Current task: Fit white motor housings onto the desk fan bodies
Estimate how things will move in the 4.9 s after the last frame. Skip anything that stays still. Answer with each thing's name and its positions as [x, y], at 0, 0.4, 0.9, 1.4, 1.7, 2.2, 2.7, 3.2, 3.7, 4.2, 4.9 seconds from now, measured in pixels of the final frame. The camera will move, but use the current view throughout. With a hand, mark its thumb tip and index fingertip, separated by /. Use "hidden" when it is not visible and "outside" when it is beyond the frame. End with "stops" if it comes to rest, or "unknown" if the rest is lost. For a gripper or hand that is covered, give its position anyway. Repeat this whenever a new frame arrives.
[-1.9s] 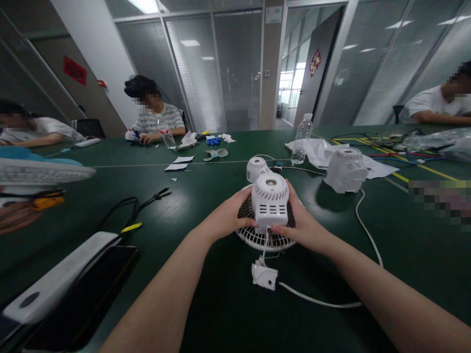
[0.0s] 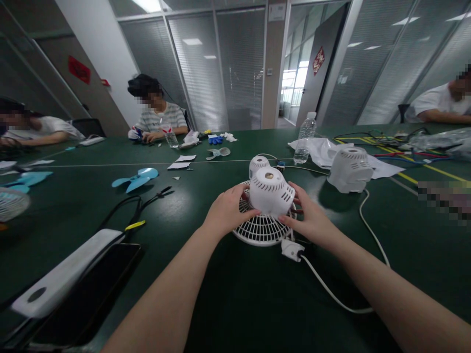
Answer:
white vented motor housing: [271, 192] [272, 192] [271, 193] [269, 192] [270, 192] [266, 195] stops
left hand: [259, 211]/[251, 187] [258, 209]/[251, 187] [259, 209]/[250, 190] [258, 208]/[253, 184] [257, 209]/[254, 185] [244, 200]/[247, 190] [241, 200]/[244, 194] [244, 200]/[246, 185] [244, 202]/[250, 188] [245, 205]/[251, 191] [256, 221]/[251, 189]
right hand: [280, 215]/[287, 182] [282, 214]/[284, 186] [281, 215]/[284, 183] [279, 215]/[285, 183] [279, 214]/[283, 188] [283, 210]/[282, 205] [285, 225]/[274, 220] [273, 223]/[276, 190] unknown

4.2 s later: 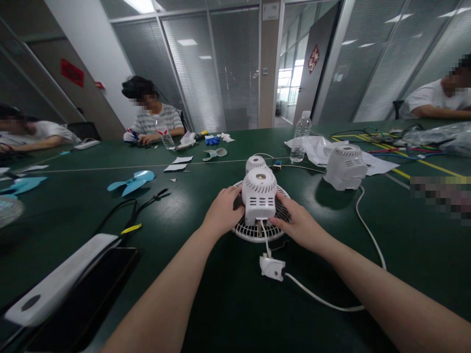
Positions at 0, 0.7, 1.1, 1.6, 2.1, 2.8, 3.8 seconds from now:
left hand: [241, 205]/[248, 191] [252, 221]/[247, 189] [252, 221]/[246, 189] [253, 222]/[249, 188] [251, 224]/[248, 189] stops

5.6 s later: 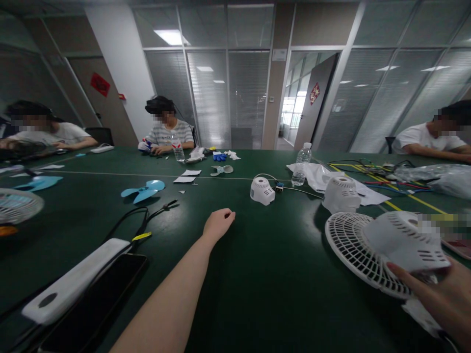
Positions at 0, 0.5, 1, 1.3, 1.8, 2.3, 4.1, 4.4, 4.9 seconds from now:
white desk fan body with round grille and cord: [374, 255] [383, 256] [382, 253] [382, 253] [382, 253] [382, 253] hidden [256, 230] [255, 228]
white vented motor housing: [405, 241] [414, 241] [408, 231] [415, 234] [411, 209] [406, 183] [344, 178] stops
left hand: [234, 212]/[233, 220] [235, 214]/[234, 220] [234, 213]/[234, 220] [235, 213]/[234, 220] [235, 212]/[234, 220] [234, 212]/[234, 219] [236, 212]/[236, 217] [235, 209]/[236, 204] [235, 208]/[234, 201]
right hand: [389, 256]/[411, 260] [402, 252]/[440, 241] [406, 238]/[440, 232] [414, 239]/[453, 237] unknown

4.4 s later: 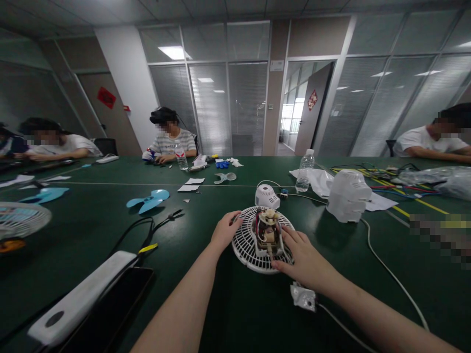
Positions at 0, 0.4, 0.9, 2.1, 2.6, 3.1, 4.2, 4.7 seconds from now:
white vented motor housing with QR label: [266, 196] [266, 196] [275, 192] [269, 220] stops
left hand: [241, 218]/[241, 212] [241, 217]/[239, 210] [242, 217]/[243, 209] [262, 223]/[254, 203] [263, 226]/[254, 203] [273, 244]/[252, 201] stops
right hand: [274, 259]/[278, 229] [275, 203]/[278, 193] [278, 199]/[286, 192] [278, 239]/[284, 220] [281, 241]/[281, 222] [282, 241]/[283, 220] [279, 247]/[281, 216] [278, 247]/[281, 218]

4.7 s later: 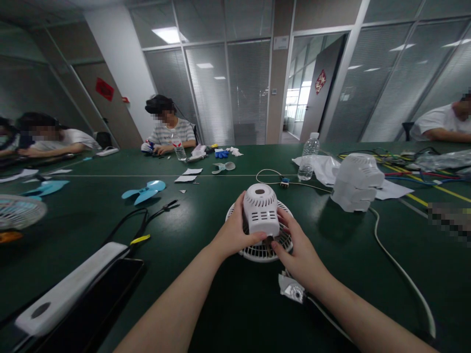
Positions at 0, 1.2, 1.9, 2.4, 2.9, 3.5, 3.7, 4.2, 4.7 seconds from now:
left hand: [265, 236]/[245, 191] [263, 243]/[247, 193] stops
right hand: [274, 239]/[277, 208] [274, 240]/[278, 206] [276, 235]/[277, 207] [280, 231]/[278, 208] [281, 231]/[277, 209] [290, 241]/[276, 211] [287, 239]/[276, 212] [276, 235]/[280, 203] [275, 234]/[280, 204]

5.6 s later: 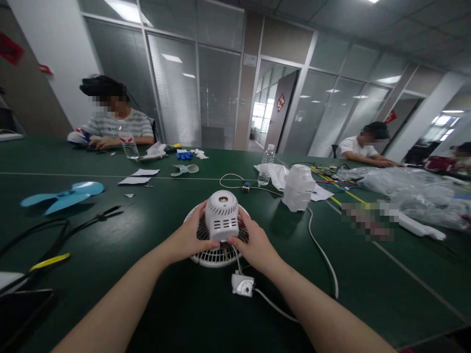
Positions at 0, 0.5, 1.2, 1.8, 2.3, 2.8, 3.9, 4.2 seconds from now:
left hand: [215, 242]/[210, 200] [216, 240]/[210, 201] [214, 251]/[203, 195] [216, 245]/[209, 195] [211, 231]/[202, 194] [195, 212]/[197, 212] [213, 228]/[213, 210] [213, 228]/[213, 210]

